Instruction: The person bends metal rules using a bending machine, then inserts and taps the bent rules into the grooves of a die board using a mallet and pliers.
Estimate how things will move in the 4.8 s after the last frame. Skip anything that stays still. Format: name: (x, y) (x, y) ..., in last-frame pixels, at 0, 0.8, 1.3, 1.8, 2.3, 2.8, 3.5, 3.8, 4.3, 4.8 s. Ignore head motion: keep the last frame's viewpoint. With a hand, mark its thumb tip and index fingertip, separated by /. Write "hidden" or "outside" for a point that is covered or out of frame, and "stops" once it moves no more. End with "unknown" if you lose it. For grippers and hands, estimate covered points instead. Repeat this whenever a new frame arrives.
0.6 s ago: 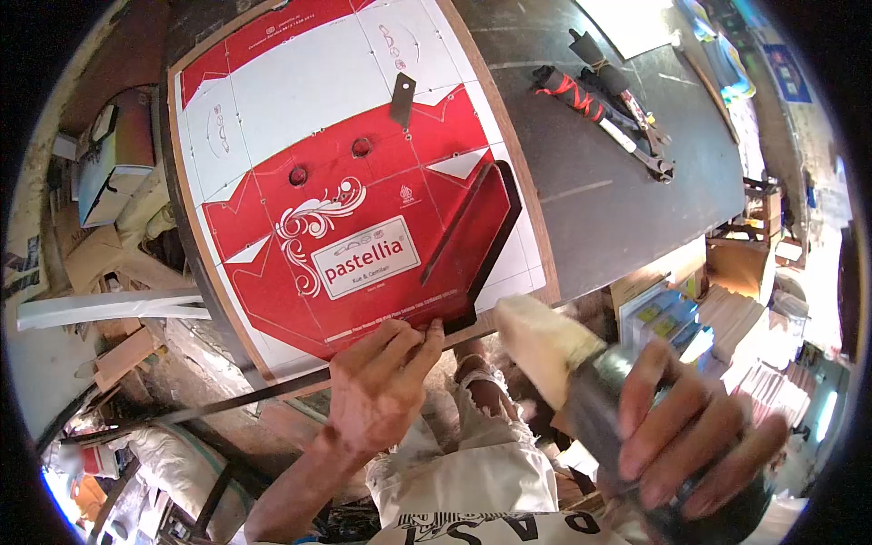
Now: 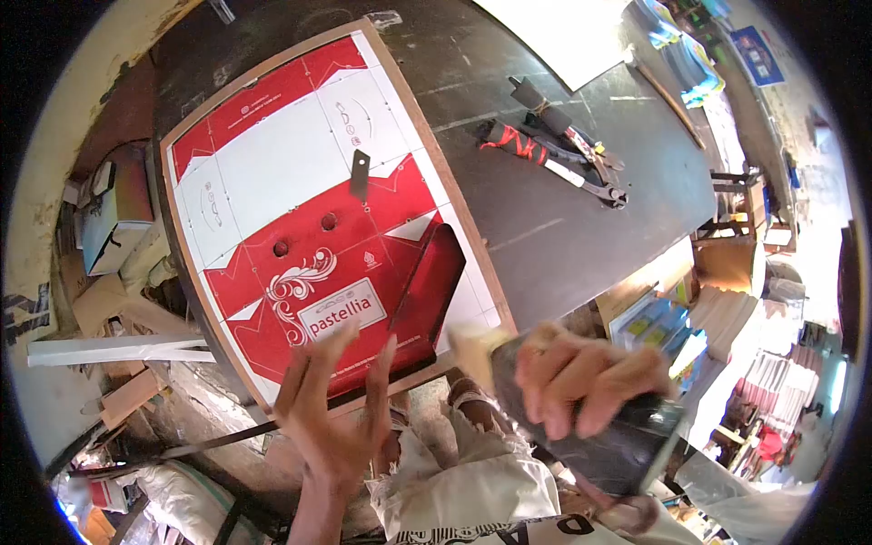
black-wrapped mallet with pale tip: (572, 402) (588, 219) (620, 215) (539, 118) (559, 230) (558, 213) stops
pliers with red and black wrapped handles: (559, 147) (559, 147) (559, 147) (559, 147) (559, 147) (559, 147) (559, 147) (526, 134) (622, 160) (576, 140)
long bent metal rule: (375, 395) (384, 385) (383, 382) (383, 387) (394, 368) (399, 352) (391, 350) (398, 355) (404, 363) (397, 360)
left hand: (390, 357)/(369, 325) (381, 336)/(393, 287) (375, 331)/(388, 284) (379, 336)/(391, 285) (401, 310)/(395, 281) (401, 298)/(403, 274) (399, 310)/(400, 270) (396, 310)/(402, 273) (397, 299)/(402, 269) (401, 306)/(400, 277)
right hand: (654, 453)/(591, 439) (611, 154)/(556, 177) (630, 203)/(588, 197) (470, 220)/(440, 113) (503, 246)/(543, 202) (403, 141)/(357, 130) (516, 130)/(511, 93) (511, 162)/(509, 113) (741, 102)/(690, 47) (624, 24)/outside

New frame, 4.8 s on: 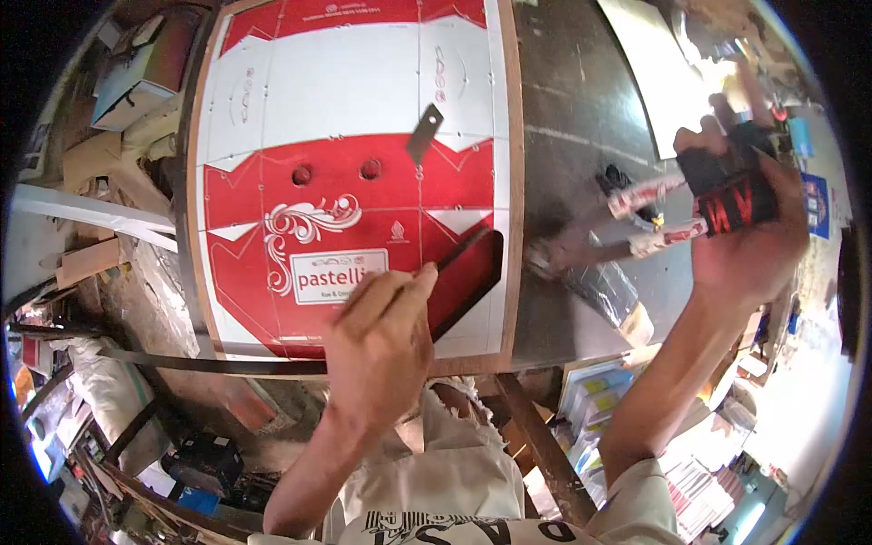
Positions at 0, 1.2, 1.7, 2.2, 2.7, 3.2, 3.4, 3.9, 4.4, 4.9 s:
pliers with red and black wrapped handles: (665, 218) (575, 166) stops
long bent metal rule: (388, 357) (398, 342) (386, 342) (386, 344) (387, 353) (363, 366) (361, 366) (502, 428) (590, 455) (639, 466)
small flat metal blade with a hole: (425, 134) (433, 143) hidden hidden hidden hidden hidden (394, 73) stops
left hand: (414, 299)/(429, 269) (414, 290)/(432, 263) (409, 301)/(429, 261) (412, 297)/(430, 269) (407, 308)/(426, 272) (413, 296)/(424, 276) (416, 298)/(431, 269) (466, 436)/(491, 370) (541, 494)/(558, 467) (629, 475)/(632, 465)
right hand: (780, 160)/(739, 84) (501, 140)/(474, 138) (485, 181)/(484, 175) (465, 226)/(458, 205) (421, 234)/(413, 221) (429, 243)/(425, 222) (494, 259)/(495, 237) (631, 447)/(634, 442) (589, 531)/(585, 520) (635, 487)/(638, 469)

